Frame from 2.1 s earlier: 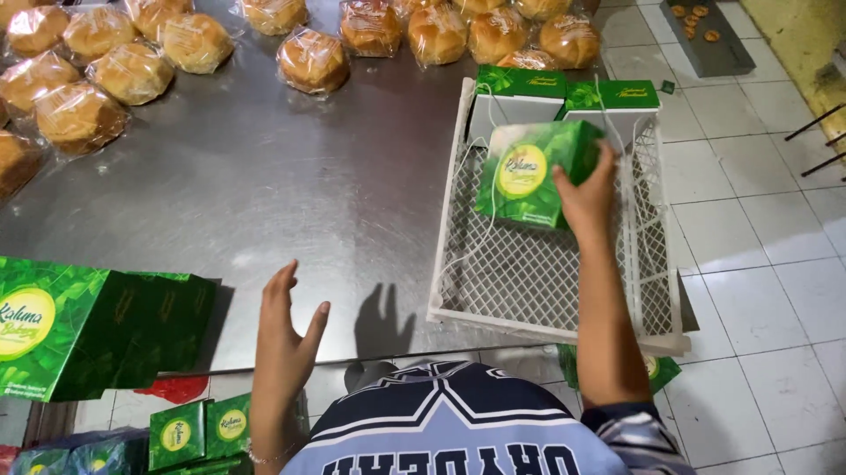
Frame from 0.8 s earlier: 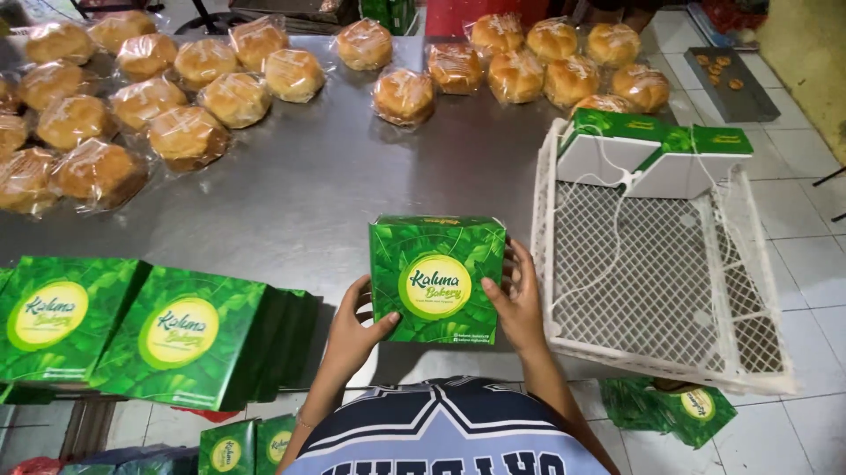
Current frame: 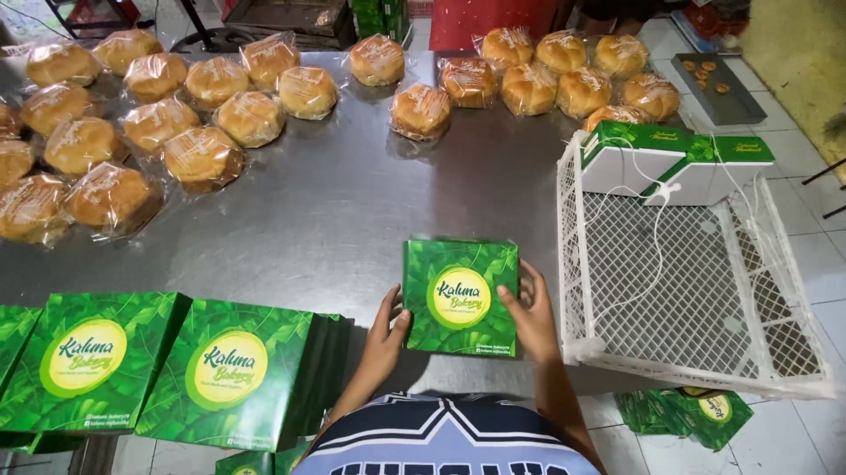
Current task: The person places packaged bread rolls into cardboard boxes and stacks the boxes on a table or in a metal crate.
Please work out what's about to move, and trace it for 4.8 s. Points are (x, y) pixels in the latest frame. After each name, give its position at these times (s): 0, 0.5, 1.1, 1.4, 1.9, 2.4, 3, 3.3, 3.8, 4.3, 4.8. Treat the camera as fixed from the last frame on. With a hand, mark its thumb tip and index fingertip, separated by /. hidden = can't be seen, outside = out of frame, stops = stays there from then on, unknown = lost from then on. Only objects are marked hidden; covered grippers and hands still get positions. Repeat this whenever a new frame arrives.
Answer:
green bakery box: (460, 297) (461, 282) (429, 247) (415, 254) (421, 254) (419, 288) (432, 269) (456, 276) (453, 298) (457, 314) (459, 306)
plastic-wrapped bread roll: (420, 112) (420, 112) (420, 112) (423, 98) (475, 177) (505, 217) (482, 288) (451, 300) (455, 319) hidden hidden
left hand: (408, 313)/(400, 286) (435, 354)/(422, 290) (415, 327)/(366, 288) (400, 341)/(350, 304) (399, 317)/(350, 280) (390, 298)/(338, 271) (404, 260)/(360, 242) (421, 266)/(377, 236) (395, 309)/(377, 283) (385, 321)/(383, 293) (433, 310)/(399, 296)
right hand: (498, 288)/(521, 262) (505, 270)/(505, 264) (441, 183)/(444, 177) (421, 154)/(434, 132) (483, 247)/(488, 233) (527, 234)/(530, 237) (524, 283)/(529, 272) (461, 312)/(464, 275) (462, 282)/(467, 267) (496, 290)/(487, 265) (471, 292)/(482, 268)

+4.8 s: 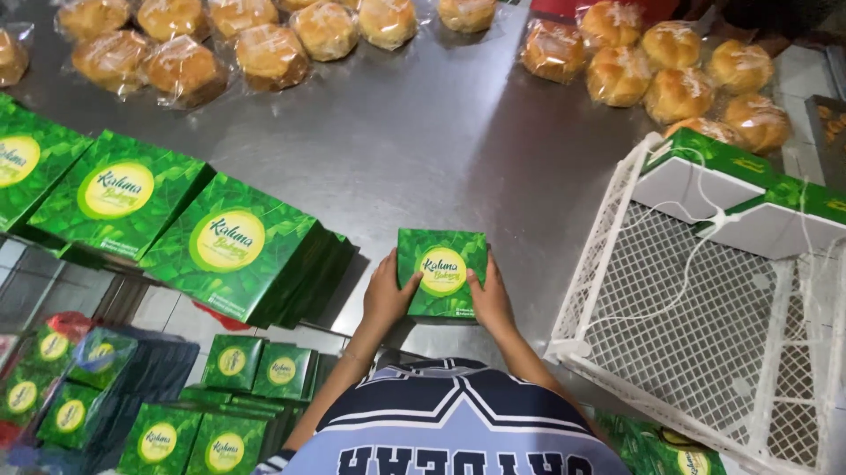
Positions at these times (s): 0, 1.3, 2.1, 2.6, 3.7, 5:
green bakery box: (442, 274) (369, 283) (383, 262) stops
green bakery box: (701, 177) (701, 177) (691, 167) (710, 205) (532, 249) hidden
left hand: (424, 273)/(397, 249) (385, 302)/(391, 277) (386, 285)/(389, 260) (385, 269)/(386, 247) (498, 302)/(474, 230) unknown
right hand: (468, 268)/(487, 249) (428, 272)/(440, 267) (706, 186)/(739, 127) (693, 217)/(748, 184) (633, 287)/(671, 279) (336, 93)/(343, 96)

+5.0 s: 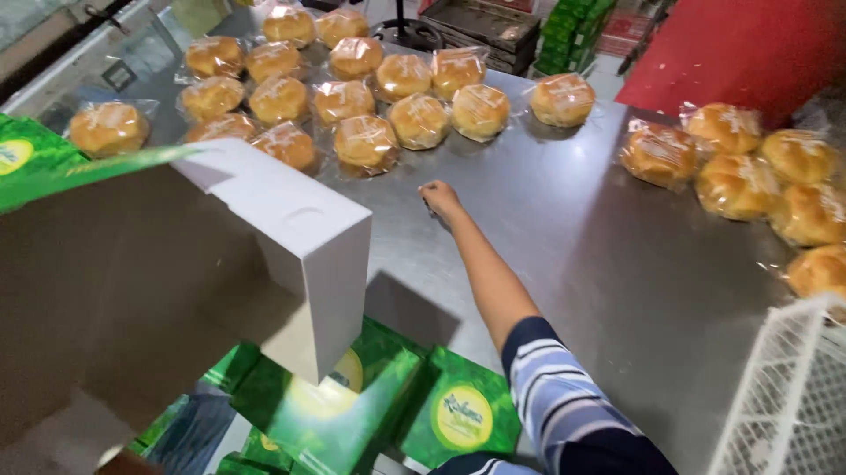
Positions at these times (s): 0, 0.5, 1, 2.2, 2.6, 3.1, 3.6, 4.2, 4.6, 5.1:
green bakery box: hidden hidden (293, 324) (635, 352) (617, 354) (596, 377) (591, 377) (606, 390) (607, 386) (602, 377)
plastic-wrapped bread roll: (366, 144) (371, 148) (494, 201) (616, 393) (603, 401) hidden hidden (616, 459) (625, 450) hidden
right hand: (416, 191)/(422, 191) (403, 164)/(407, 170) (523, 160)/(521, 157) (645, 340)/(663, 323) (602, 364)/(609, 358) (673, 411)/(686, 399) (636, 412)/(651, 386) (689, 430)/(706, 383) (671, 405)/(707, 372) (635, 418)/(677, 394)

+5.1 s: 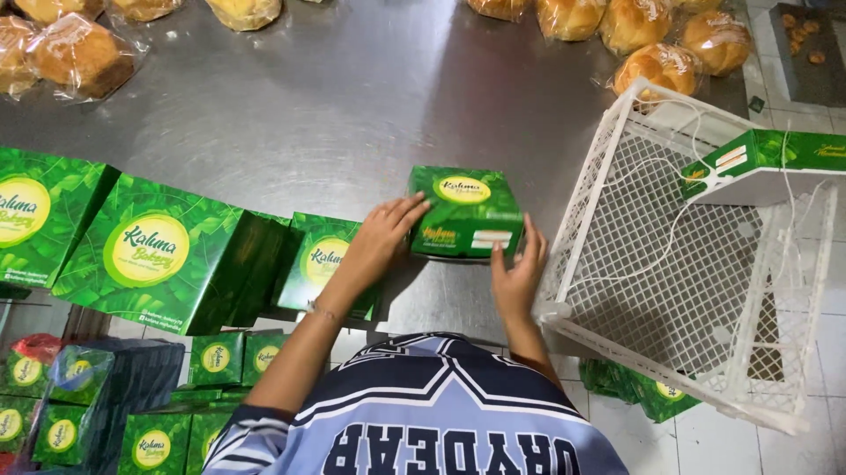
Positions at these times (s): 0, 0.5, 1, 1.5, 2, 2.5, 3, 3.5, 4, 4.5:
green bakery box: (463, 212) (459, 217) (457, 218) (421, 228) (329, 270) stops
green bakery box: (767, 165) (767, 165) (767, 165) (767, 165) (767, 165) (782, 172) (744, 119) (683, 148) (481, 229) (474, 216)
left hand: (404, 234)/(431, 197) (411, 269)/(433, 229) (443, 268)/(418, 229) (399, 269)/(359, 226) (398, 287)/(367, 243) (400, 275)/(372, 231) (422, 274)/(399, 240) (501, 268)/(442, 188) (405, 238)/(405, 260) (405, 215)/(417, 219)
right hand: (496, 242)/(524, 212) (500, 253)/(510, 237) (489, 248)/(503, 238) (464, 260)/(480, 238) (496, 352)/(475, 316) (743, 170)/(739, 133) (764, 139)/(818, 98) (743, 229)/(815, 143) (574, 211)/(557, 131) (565, 155)/(548, 115)

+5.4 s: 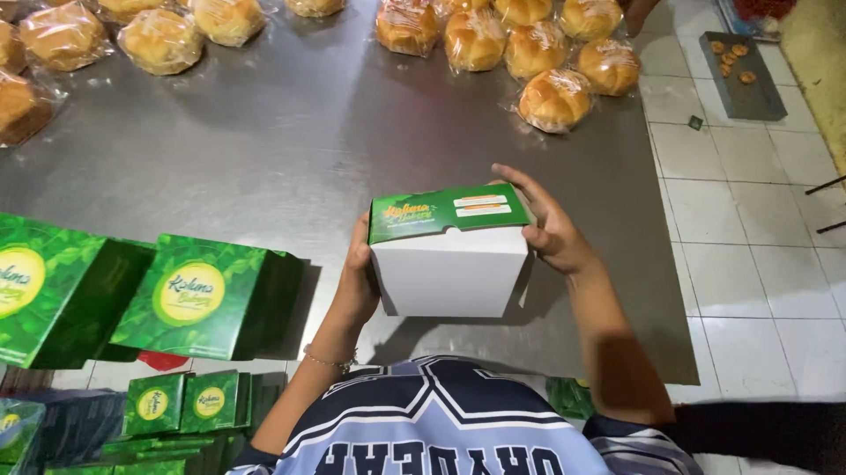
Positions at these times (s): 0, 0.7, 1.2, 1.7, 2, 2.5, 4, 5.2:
green bakery box: (449, 249) (474, 214) (456, 189) (426, 192) (416, 193) (416, 203) (459, 254) (451, 250)
plastic-wrapped bread roll: (555, 100) (555, 100) (555, 100) (574, 107) (615, 138) (480, 249) hidden hidden
left hand: (359, 245)/(380, 205) (452, 244)/(428, 199) (419, 197)/(388, 154) (407, 193)/(337, 164) (386, 189)/(336, 157) (382, 182)/(352, 154) (405, 261)/(385, 243) (440, 292)/(416, 249)
right hand: (527, 236)/(500, 166) (521, 226)/(512, 199) (580, 138)/(580, 147) (600, 135)/(595, 134) (657, 147)/(662, 152) (547, 246)/(539, 237) (508, 226)/(500, 210) (477, 262)/(498, 251)

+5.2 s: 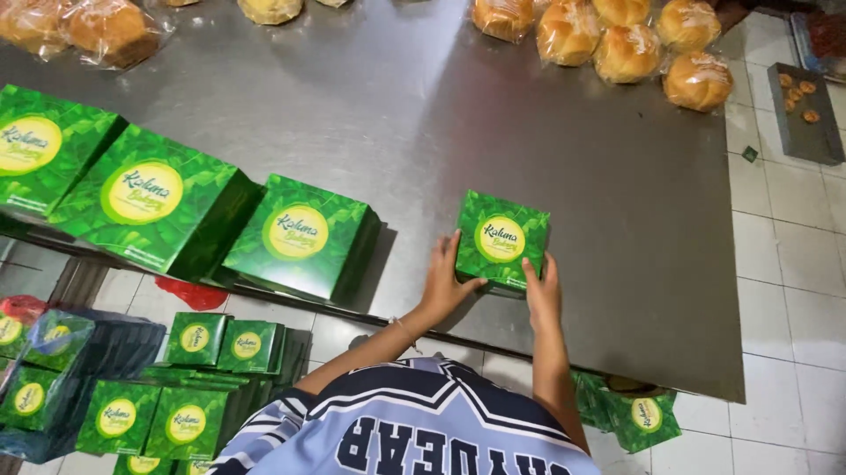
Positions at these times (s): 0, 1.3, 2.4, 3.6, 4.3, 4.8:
green bakery box: hidden (346, 282) (290, 141) (194, 81) stops
green bakery box: (301, 239) (343, 264) (273, 115) (152, 55) stops
green bakery box: (502, 243) (330, 242) (237, 55) (67, 11) stops
plastic-wrapped bread roll: (114, 32) (114, 32) (114, 32) (114, 32) (368, 71) (536, 155)
left hand: (485, 282)/(470, 236) (348, 332)/(337, 311) (340, 199)/(339, 193) unknown
right hand: (524, 259)/(543, 251) (447, 205)/(431, 191) (342, 90)/(331, 77) (193, 38)/(181, 28) (422, 119)/(419, 114) (464, 249)/(460, 227)

